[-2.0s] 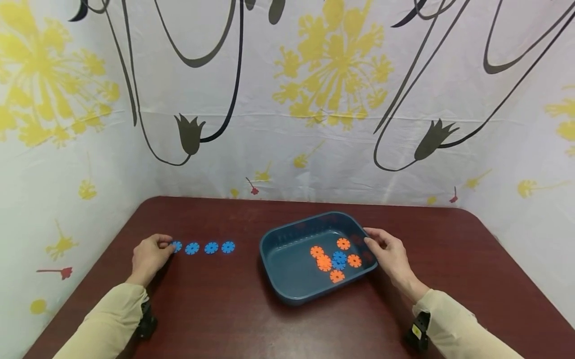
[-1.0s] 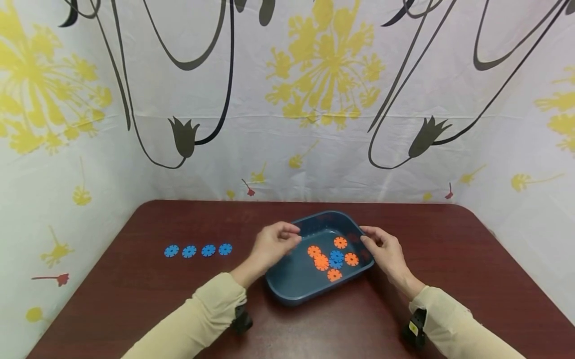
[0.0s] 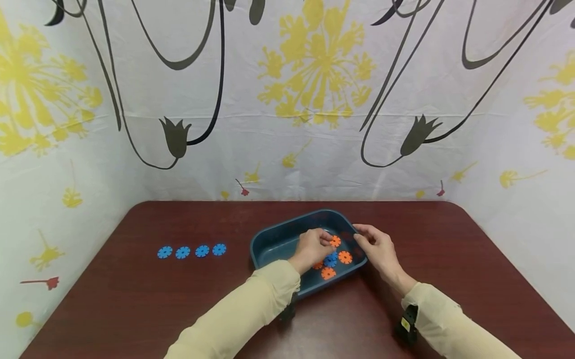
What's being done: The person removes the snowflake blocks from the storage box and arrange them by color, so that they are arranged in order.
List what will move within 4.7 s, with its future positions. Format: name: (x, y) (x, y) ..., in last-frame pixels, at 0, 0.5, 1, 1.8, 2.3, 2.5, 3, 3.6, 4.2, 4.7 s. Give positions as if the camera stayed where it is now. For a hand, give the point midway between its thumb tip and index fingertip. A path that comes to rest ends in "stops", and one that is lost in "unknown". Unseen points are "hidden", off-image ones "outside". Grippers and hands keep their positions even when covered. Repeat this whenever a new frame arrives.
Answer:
blue snowflake block: (332, 256) (332, 256) (332, 254) (333, 254) (333, 253) (332, 250) (322, 239) (290, 230) (250, 230) (216, 236)
left hand: (340, 246) (338, 250) (338, 252) (338, 254) (338, 251) (339, 249) (327, 238) (293, 229) (254, 227) (220, 233)

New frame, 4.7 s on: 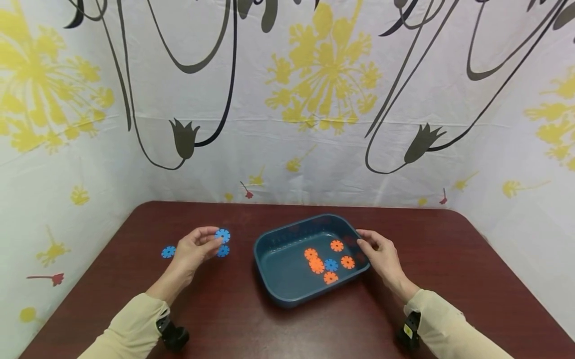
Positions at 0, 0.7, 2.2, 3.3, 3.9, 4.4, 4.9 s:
blue snowflake block: (222, 236) (178, 242) (148, 251) hidden (149, 253) stops
left hand: (225, 233) (180, 240) (148, 251) (181, 237) (268, 237) (312, 243) (335, 252)

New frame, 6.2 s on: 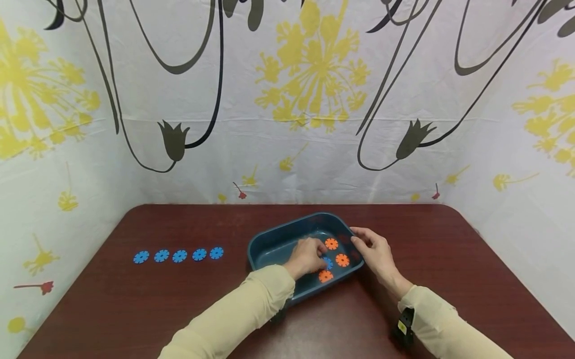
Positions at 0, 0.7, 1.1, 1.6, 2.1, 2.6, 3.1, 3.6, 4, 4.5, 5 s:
blue snowflake block: (327, 263) (327, 263) (327, 263) (328, 263) (330, 262) (330, 252) (320, 242) (294, 235) (266, 234) (233, 241) (196, 247)
left hand: (332, 260) (332, 262) (332, 263) (333, 263) (334, 259) (336, 248) (325, 238) (299, 231) (269, 231) (235, 237) (197, 242)

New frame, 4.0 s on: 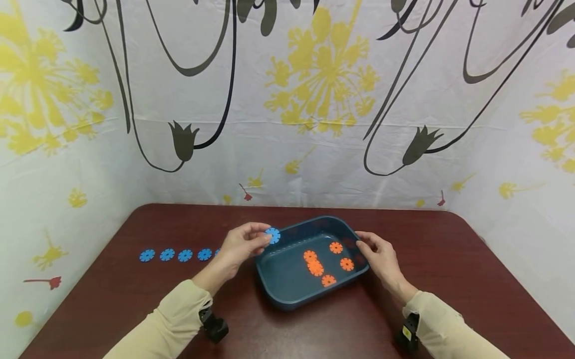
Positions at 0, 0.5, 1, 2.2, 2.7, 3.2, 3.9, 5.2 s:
blue snowflake block: (272, 235) (239, 241) (202, 246) (134, 251) (129, 253) stops
left hand: (275, 233) (241, 238) (204, 242) (139, 250) (131, 253) (128, 254) (127, 255) (216, 238)

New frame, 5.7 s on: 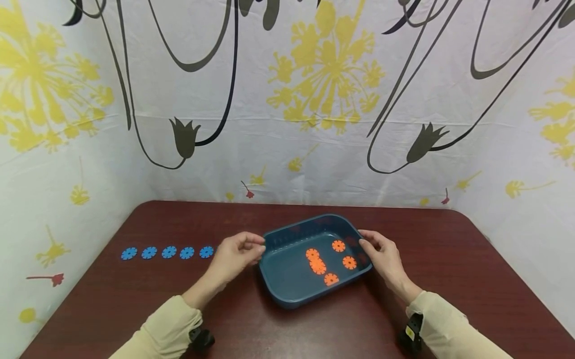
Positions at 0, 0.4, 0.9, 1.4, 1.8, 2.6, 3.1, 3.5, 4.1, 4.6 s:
orange snowflake block: (317, 264) (317, 264) (317, 264) (317, 264) (317, 263) (316, 263) (316, 260) (319, 254) (311, 244) (287, 248)
left hand: (270, 246) (304, 248) (320, 254) (324, 258) (323, 262) (322, 264) (321, 261) (324, 251) (314, 242) (291, 244)

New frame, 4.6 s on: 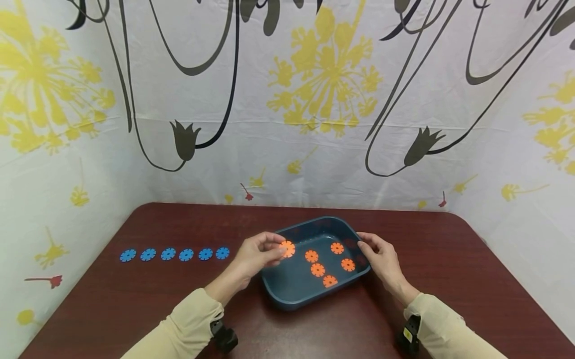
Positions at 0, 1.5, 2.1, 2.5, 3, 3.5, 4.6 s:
orange snowflake block: (287, 249) (218, 272) stops
left hand: (290, 245) (220, 270) (221, 272) (220, 273) (229, 265) (275, 257) (336, 276)

